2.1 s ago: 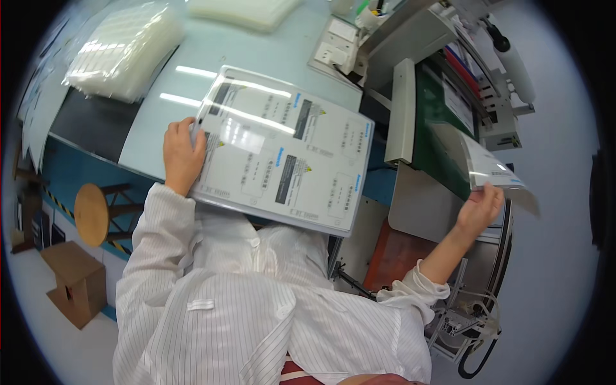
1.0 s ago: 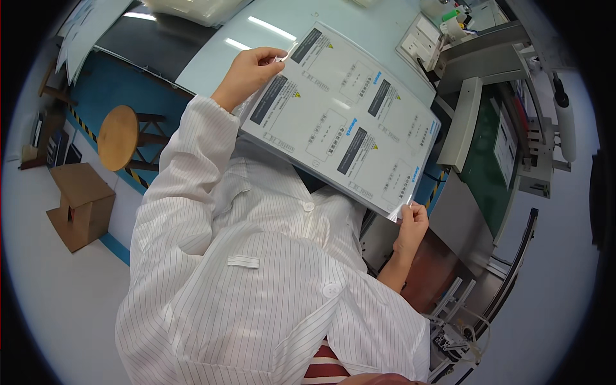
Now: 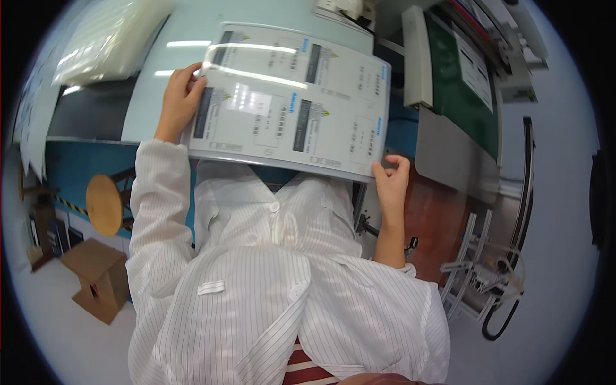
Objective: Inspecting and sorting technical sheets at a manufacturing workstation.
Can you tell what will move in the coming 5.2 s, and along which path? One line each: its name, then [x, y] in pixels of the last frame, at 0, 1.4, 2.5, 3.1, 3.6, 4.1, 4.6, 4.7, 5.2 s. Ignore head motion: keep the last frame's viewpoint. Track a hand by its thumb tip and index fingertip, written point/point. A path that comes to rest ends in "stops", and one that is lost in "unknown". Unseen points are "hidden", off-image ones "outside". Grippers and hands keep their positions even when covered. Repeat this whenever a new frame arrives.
glossy printed label sheet: [475, 70] [485, 122] [480, 150] [477, 144] [477, 148] [465, 52] [289, 107] stops
left hand: [203, 80]/[202, 65] [182, 84]/[187, 75] [185, 81]/[190, 73] [186, 83]/[191, 76] [185, 83]/[190, 75] [184, 75]/[189, 67] [211, 91]/[218, 89] [211, 82]/[215, 78] [212, 73]/[199, 64]
right hand: [377, 164]/[387, 161] [465, 151]/[462, 147] [456, 181]/[455, 185] [450, 172]/[454, 180] [459, 189]/[455, 188] [469, 163]/[468, 134] [380, 168]/[383, 172] [383, 167]/[388, 175] [375, 169]/[383, 180]

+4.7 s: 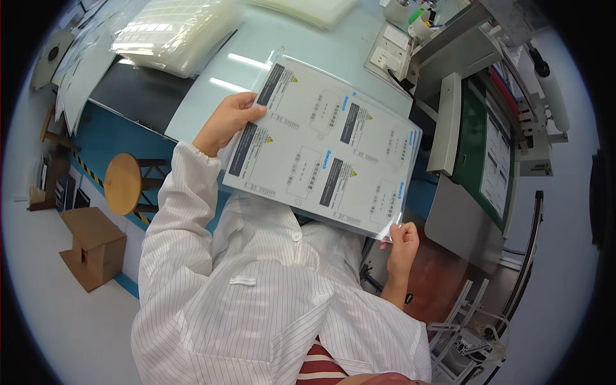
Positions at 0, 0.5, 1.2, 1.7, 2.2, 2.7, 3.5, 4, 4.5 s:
glossy printed label sheet: [497, 162] [497, 162] [497, 162] [492, 222] [499, 161] [331, 148] stops
left hand: [265, 109]/[269, 106] [267, 101]/[257, 88] [255, 97]/[249, 84] [256, 94]/[254, 86] [262, 96]/[261, 85] [252, 94]/[263, 105] [257, 106]/[247, 109] [255, 106]/[244, 107] [249, 109]/[245, 98]
right hand: [395, 224]/[399, 232] [388, 224]/[393, 235] [463, 244]/[461, 247] [464, 254]/[464, 257] [515, 213]/[522, 191] [407, 239]/[403, 221] [387, 232]/[384, 245] [424, 231]/[419, 236] [477, 232]/[472, 229]

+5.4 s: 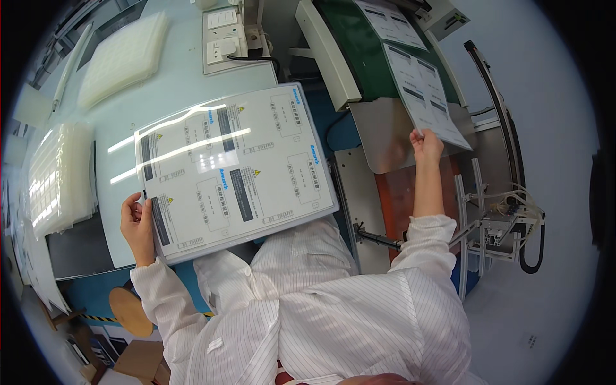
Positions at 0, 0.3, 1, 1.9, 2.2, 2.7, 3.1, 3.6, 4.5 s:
glossy printed label sheet: [422, 94] [409, 110] [232, 78] [231, 168] stops
glossy printed label sheet: [391, 23] [391, 23] [391, 23] [391, 23] [391, 23] [391, 23] [391, 23] [432, 94] [402, 3]
left hand: [147, 201]/[140, 194] [147, 200]/[140, 193] [119, 207]/[144, 197] [158, 215]/[157, 218] [164, 228]/[153, 228] [158, 252]/[156, 253] [139, 213]/[139, 209] [141, 205]/[137, 199] [148, 202]/[143, 196]
right hand: [422, 128]/[421, 125] [399, 159]/[397, 153] [381, 163]/[357, 119] [335, 186]/[341, 172] [336, 186]/[342, 172] [334, 190]/[342, 174] [418, 140]/[420, 135] [438, 132]/[431, 134] [472, 89]/[481, 43]

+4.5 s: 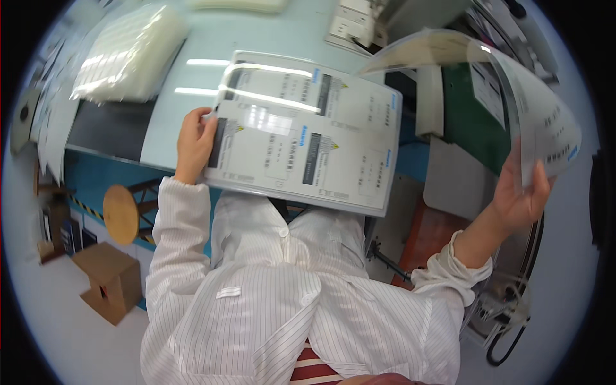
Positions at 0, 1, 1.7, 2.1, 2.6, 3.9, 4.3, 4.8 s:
glossy printed label sheet: [515, 82] [314, 137] [309, 136] [307, 131] [307, 131] [307, 131] [307, 131] hidden
glossy printed label sheet: [487, 91] [487, 91] [487, 91] [487, 91] [487, 91] [523, 105] [307, 117] [312, 131]
left hand: [211, 119]/[208, 112] [200, 140]/[200, 143] [202, 148]/[202, 151] [203, 156]/[201, 161] [199, 156]/[197, 160] [313, 193]/[305, 152] [189, 113]/[221, 109] [213, 136]/[209, 123]
right hand: [537, 170]/[556, 142] [385, 206]/[384, 209] [386, 209]/[390, 198] [393, 205]/[399, 195] [474, 197]/[473, 196] [554, 171]/[558, 150] [431, 185]/[428, 166] [387, 204]/[391, 216]

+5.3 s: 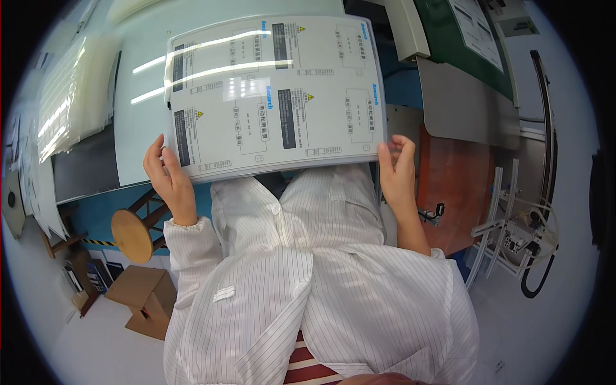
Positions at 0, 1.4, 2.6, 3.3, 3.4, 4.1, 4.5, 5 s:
glossy printed label sheet: [475, 29] [489, 71] [259, 58] [263, 94] [262, 94] [270, 92] [275, 93] [275, 93]
left hand: [171, 149]/[167, 137] [167, 126]/[155, 117] [134, 137]/[173, 122] [173, 120]/[167, 110] [173, 121]/[166, 112] [171, 122]/[164, 112] stops
right hand: [382, 145]/[391, 145] [490, 117]/[480, 119] [451, 103]/[439, 64] [382, 142]/[392, 127] [382, 141]/[393, 126] [378, 143]/[391, 123] [468, 104]/[466, 100] [495, 112]/[485, 111]

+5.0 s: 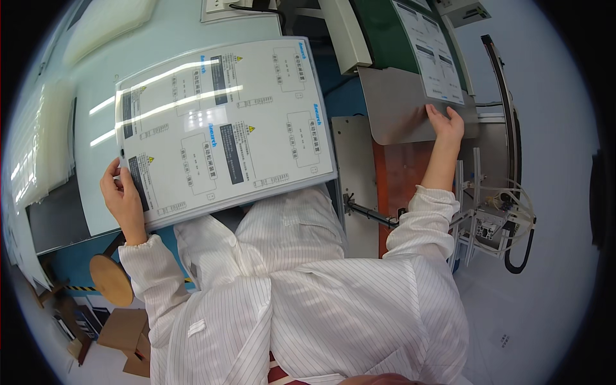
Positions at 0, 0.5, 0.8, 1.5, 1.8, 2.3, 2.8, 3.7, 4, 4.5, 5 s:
glossy printed label sheet: [429, 52] [430, 57] [434, 60] outside [224, 130] [217, 130] [219, 130] [224, 127] stops
glossy printed label sheet: hidden [390, 1] [390, 1] [390, 1] [390, 1] [390, 1] [390, 1] [390, 1] [432, 45] [418, 51] outside
left hand: [123, 169]/[119, 159] [122, 171]/[118, 160] [123, 171]/[118, 161] [116, 168]/[116, 159] [100, 177]/[131, 165] [133, 174]/[132, 176] [133, 175]/[129, 176] [129, 168]/[121, 159] [127, 170]/[119, 161] [132, 167]/[122, 160] [105, 182]/[118, 166]
right hand: [447, 106]/[436, 107] [448, 106]/[439, 105] [446, 103]/[438, 105] [502, 116]/[492, 52] [387, 154]/[361, 123] [339, 153]/[344, 156] [336, 154]/[346, 151] [438, 92]/[429, 91] [439, 91]/[429, 90] [464, 77]/[460, 72] [521, 123]/[530, 77]

